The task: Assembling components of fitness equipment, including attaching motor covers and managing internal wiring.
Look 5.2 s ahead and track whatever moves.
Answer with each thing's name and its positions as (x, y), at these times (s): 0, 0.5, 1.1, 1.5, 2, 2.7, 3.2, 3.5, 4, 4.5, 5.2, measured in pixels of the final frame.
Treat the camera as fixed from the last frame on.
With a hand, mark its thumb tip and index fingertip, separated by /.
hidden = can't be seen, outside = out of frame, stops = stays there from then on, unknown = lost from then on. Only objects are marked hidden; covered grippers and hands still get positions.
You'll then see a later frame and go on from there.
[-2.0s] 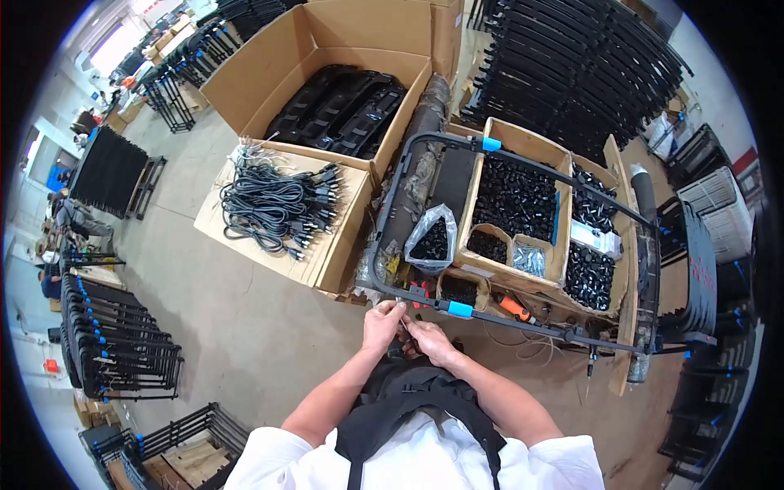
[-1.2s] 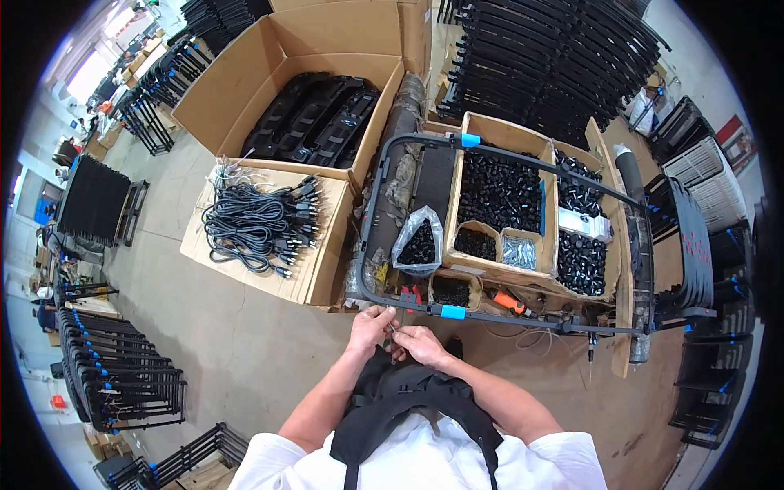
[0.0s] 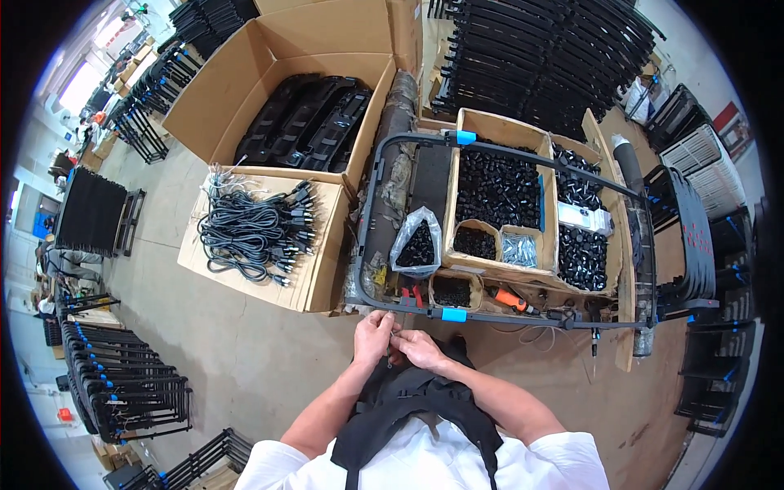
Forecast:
black power cord with loose wire ends: (393, 333) (393, 326) (398, 331) (394, 326) (390, 324) (390, 314) (386, 291) (384, 286) (387, 285) stops
left hand: (391, 314)/(394, 321) (379, 322)/(370, 318) (396, 350)/(395, 344) (393, 348)/(395, 354) (383, 347)/(390, 348) (384, 334)/(391, 338) (389, 319)/(397, 322) (391, 316)/(398, 321) (393, 315)/(398, 319) stops
right hand: (393, 338)/(392, 350) (394, 322)/(386, 329) (400, 311)/(390, 313) (402, 304)/(408, 309) (395, 289)/(397, 296) (411, 225)/(407, 234) (383, 254)/(389, 261) (375, 251)/(381, 249) (379, 250)/(383, 248) (427, 251)/(426, 251) (428, 243)/(425, 238)

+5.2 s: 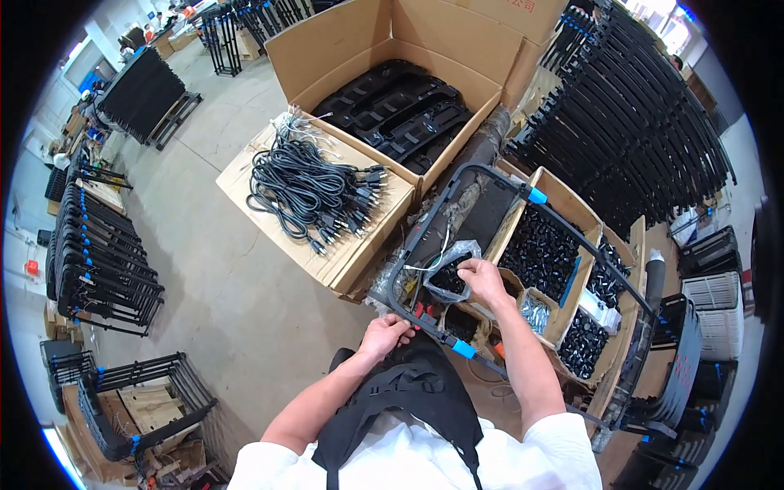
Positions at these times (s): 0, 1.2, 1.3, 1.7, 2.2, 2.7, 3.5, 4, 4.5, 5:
black power cord with loose wire ends: (414, 295) (408, 317) (409, 319) (407, 320) (421, 292) (409, 308) (402, 316) (399, 321) (397, 319) (409, 322)
small black strain relief clip: (462, 271) (405, 329) (406, 330) (406, 326) (406, 321) (406, 316) (400, 321) (397, 326) (395, 322) (396, 331)
left hand: (408, 323)/(411, 329) (406, 321)/(406, 328) (407, 321)/(406, 330) (402, 327)/(400, 335) (407, 332)/(411, 324) (405, 324)/(411, 315) (399, 327)/(405, 324) (398, 332)/(400, 338) (395, 331)/(398, 333) (393, 333)/(394, 339)
right hand: (461, 273)/(460, 267) (411, 325)/(405, 321) (410, 328)/(405, 323) (414, 332)/(416, 322) (402, 326)/(402, 320) (412, 319)/(411, 312) (406, 322)/(401, 318) (405, 329)/(400, 325) (403, 326)/(401, 321) (402, 356)/(410, 344)

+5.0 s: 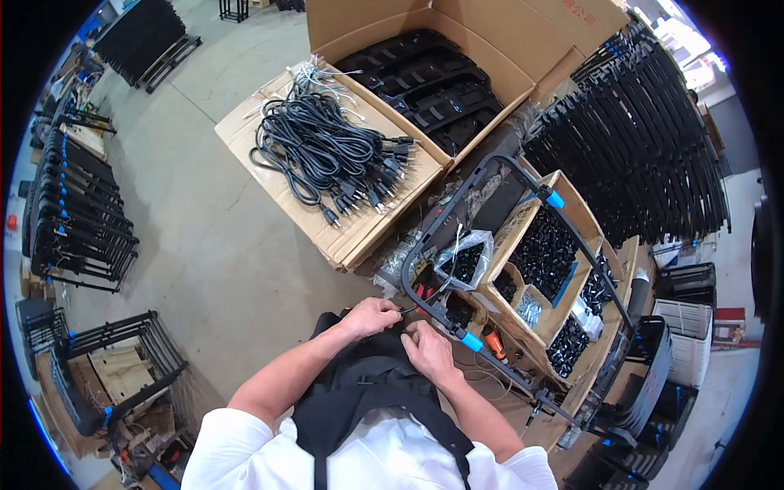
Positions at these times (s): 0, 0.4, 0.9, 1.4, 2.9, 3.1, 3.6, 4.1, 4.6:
black power cord with loose wire ends: (416, 306) (412, 308) (421, 308) (419, 296) (428, 290) (430, 300) stops
red-handled pliers: (424, 292) (421, 316) (416, 350) (411, 339) (405, 342) (403, 339) (404, 333) (405, 338) (416, 339)
left hand: (400, 316)/(398, 322) (398, 316)/(394, 319) (409, 311)/(408, 319) (407, 306)/(406, 314) (435, 273)/(425, 261) (451, 296)/(441, 284) (441, 285)/(427, 280) stops
right hand: (406, 341)/(414, 328) (406, 301)/(425, 292) (403, 359)/(412, 348) (401, 360)/(422, 330) (388, 356)/(420, 328) (384, 351)/(420, 326) (381, 340)/(415, 323) (381, 349)/(405, 319) (403, 346)/(409, 346)

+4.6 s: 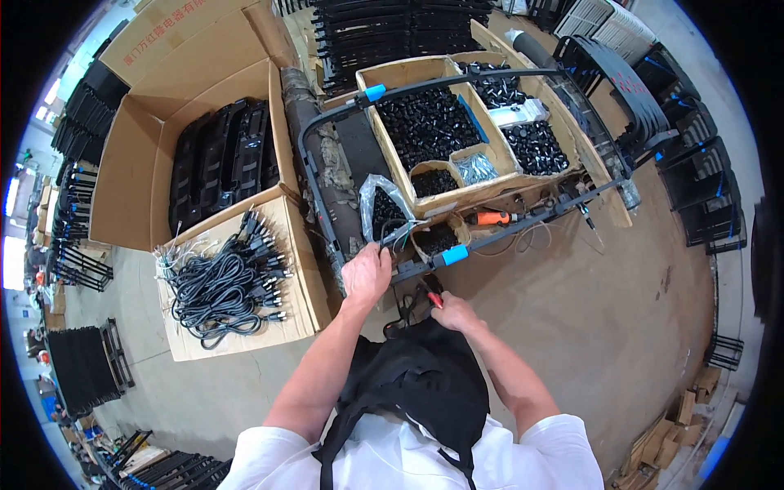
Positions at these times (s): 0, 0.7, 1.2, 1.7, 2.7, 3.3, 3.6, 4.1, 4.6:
red-handled pliers: (434, 296) (405, 276) stops
black vented plastic motor cover: (246, 149) (246, 149) (250, 148) (237, 111) (357, 197) (342, 207) (332, 190) stops
left hand: (385, 251)/(378, 259) (314, 223)/(313, 219) (259, 178)/(251, 182) (231, 145)/(228, 152) (344, 247)/(328, 240) (331, 259)/(314, 248) (446, 214)/(441, 218) (434, 261)/(437, 246) (438, 252)/(429, 256)
right hand: (436, 310)/(441, 303) (409, 299)/(408, 300) (487, 301)/(487, 302) (457, 228)/(450, 208) (361, 192)/(361, 191) (458, 174)/(452, 167) (551, 225)/(543, 229) (505, 272)/(499, 278) (472, 224)/(467, 232)

